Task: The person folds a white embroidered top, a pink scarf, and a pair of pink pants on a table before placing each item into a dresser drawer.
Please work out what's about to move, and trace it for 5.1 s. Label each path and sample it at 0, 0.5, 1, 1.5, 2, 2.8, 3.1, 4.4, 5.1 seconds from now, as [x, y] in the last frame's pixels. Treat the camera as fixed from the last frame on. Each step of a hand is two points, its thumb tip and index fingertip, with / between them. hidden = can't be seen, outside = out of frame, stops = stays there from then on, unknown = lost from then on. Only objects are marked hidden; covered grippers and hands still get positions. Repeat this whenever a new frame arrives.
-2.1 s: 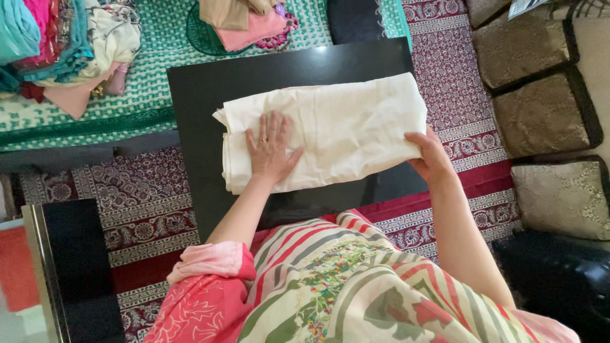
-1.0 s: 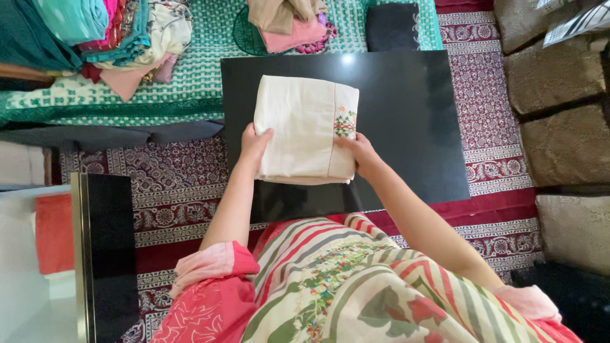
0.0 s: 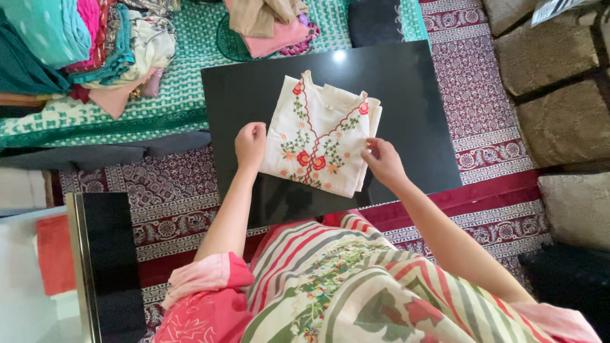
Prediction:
white embroidered top: [319, 136] [320, 137] [318, 129] [324, 127] [323, 130] [323, 130] [324, 131] [179, 166] [14, 272]
left hand: [261, 125]/[261, 126] [286, 96]/[288, 103] [288, 91]/[281, 95] [283, 86]/[276, 77] [320, 118]/[307, 83] [304, 117]/[291, 92] [271, 128]/[265, 131] [124, 190]/[142, 172] outside
right hand: [362, 154]/[367, 140] [364, 113]/[358, 118] [369, 106]/[369, 101] [367, 100]/[383, 80] [331, 124]/[354, 93] [353, 112]/[370, 85] [369, 124]/[384, 116] [223, 126]/[212, 133] [38, 226]/[46, 234]

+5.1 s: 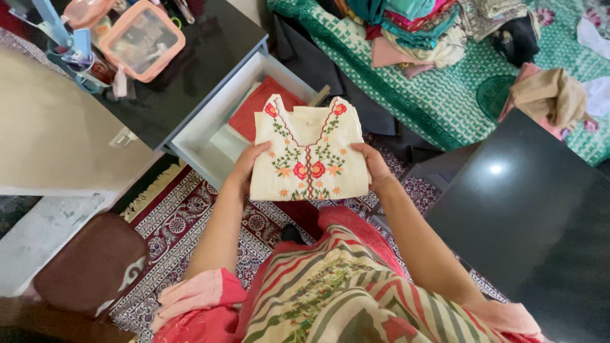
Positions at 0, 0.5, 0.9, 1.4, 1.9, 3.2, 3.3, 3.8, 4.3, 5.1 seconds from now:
white embroidered top: [309, 152] [270, 141] [265, 117] [260, 116] [248, 122] [256, 121] [258, 122] [259, 135] stops
left hand: [270, 143]/[279, 141] [241, 129]/[243, 130] [242, 102]/[240, 98] [243, 120]/[232, 108] [238, 129]/[226, 140] [263, 122]/[239, 113] [263, 125]/[241, 116] [279, 100]/[267, 103] [352, 70]/[351, 76] [445, 78]/[447, 83]
right hand: [354, 144]/[338, 147] [299, 137]/[295, 137] [282, 127]/[286, 126] [268, 144]/[279, 131] [263, 112]/[248, 90] [250, 102]/[241, 85] [251, 100]/[241, 84] [285, 76]/[290, 52] [381, 68]/[388, 61] [481, 115]/[476, 114]

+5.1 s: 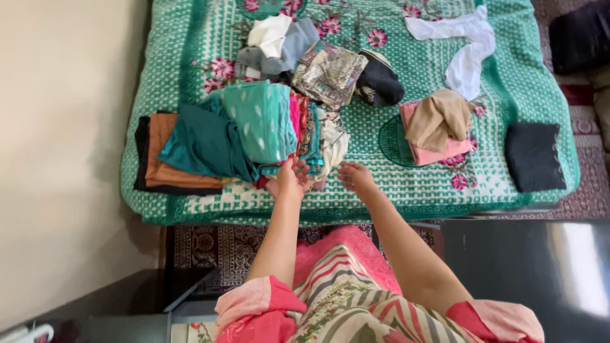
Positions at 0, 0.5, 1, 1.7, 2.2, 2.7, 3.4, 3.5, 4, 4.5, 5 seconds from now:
pink scarf with patterned border: [434, 145] [434, 145] [434, 145] [407, 129] [444, 75] [453, 102] [443, 243] [445, 247] [449, 279] [482, 305] [533, 279]
beige cloth: [438, 119] [438, 119] [438, 119] [438, 119] [416, 57] [401, 74] stops
left hand: [290, 159]/[295, 158] [315, 155]/[320, 155] [324, 151]/[328, 154] [321, 159]/[325, 161] [338, 144]/[342, 146] [358, 132]/[378, 144] [395, 227]/[395, 235] [398, 232]/[399, 239] [406, 269]/[407, 271] [434, 287]/[430, 288] [472, 272]/[469, 273]
right hand: [343, 168]/[340, 165] [369, 164]/[365, 163] [385, 158]/[385, 158] [402, 138]/[396, 140] [467, 74]/[462, 78] [520, 106]/[506, 104] [393, 276]/[411, 270] [391, 279]/[410, 270] [415, 324]/[423, 313] outside/[449, 327] [481, 312]/[487, 302]

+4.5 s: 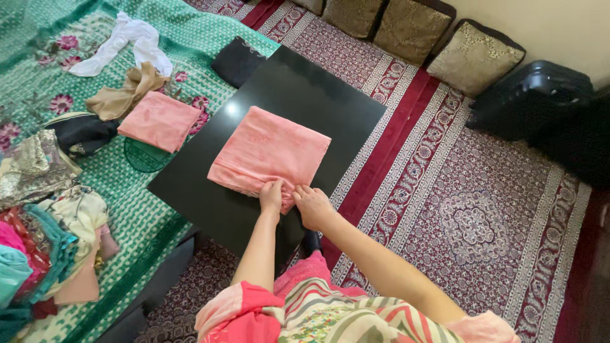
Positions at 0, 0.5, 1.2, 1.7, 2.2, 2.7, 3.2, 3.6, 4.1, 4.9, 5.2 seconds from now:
pink scarf with patterned border: [271, 155] [280, 112] [297, 79] [305, 98] [315, 74] [305, 95] [299, 98] stops
left hand: [280, 181]/[283, 184] [283, 143]/[286, 146] [292, 139]/[278, 150] [271, 168]/[269, 177] [333, 113]/[330, 115] [301, 122]/[299, 129] [318, 109]/[317, 110] [327, 130]/[331, 129] [348, 102]/[335, 110] [255, 133]/[249, 140] [236, 122]/[234, 128]
right hand: [306, 213]/[295, 193] [309, 158]/[305, 149] [343, 42]/[338, 46] [362, 62]/[360, 64] [330, 68]/[318, 76] [334, 108]/[327, 104] [340, 108]/[336, 98] [340, 115]/[340, 112] [339, 123]/[339, 122] [340, 121]/[342, 126] [342, 102]/[343, 111]

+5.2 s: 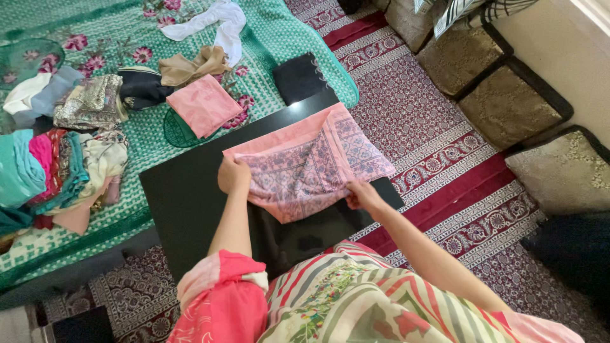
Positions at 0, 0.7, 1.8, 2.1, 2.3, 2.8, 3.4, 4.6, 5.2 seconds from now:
pink scarf with patterned border: [307, 164] [236, 48] [273, 174] [263, 167] [260, 163] [231, 102] [241, 147] [271, 220] [269, 229]
left hand: [237, 159]/[234, 162] outside [101, 297]/[103, 296] [152, 249]/[158, 235] [168, 239]/[177, 221] [67, 161]/[75, 149] [70, 255]/[76, 240] outside outside
right hand: [349, 185]/[347, 193] outside [474, 134]/[457, 122] [390, 138]/[377, 137] [369, 133]/[359, 136] [354, 24]/[352, 24] [397, 87]/[390, 84] [443, 199]/[442, 194] [456, 201]/[445, 191]

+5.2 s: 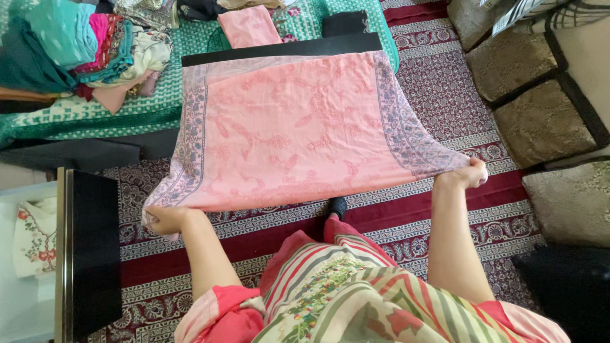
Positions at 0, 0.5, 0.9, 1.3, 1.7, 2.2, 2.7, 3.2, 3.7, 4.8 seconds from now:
pink scarf with patterned border: [297, 133] [302, 106] [303, 94] [308, 97] [305, 90] [300, 90] [305, 88] [306, 92] [296, 101] [296, 101]
left hand: [147, 209]/[154, 209] [129, 124]/[131, 129] [133, 87]/[139, 89] [183, 74]/[179, 76] [301, 106]/[288, 87] [244, 122]/[219, 109] [223, 125]/[198, 115] [320, 117]/[317, 91] [344, 118]/[339, 95] [254, 130]/[242, 116]
right hand: [477, 159]/[467, 151] [479, 56]/[471, 63] [459, 30]/[453, 31] [434, 48]/[428, 48] [314, 99]/[317, 76] [327, 106]/[331, 81] [335, 109]/[340, 84] [360, 81]/[367, 58] [376, 78]/[383, 58] [343, 100]/[344, 76]

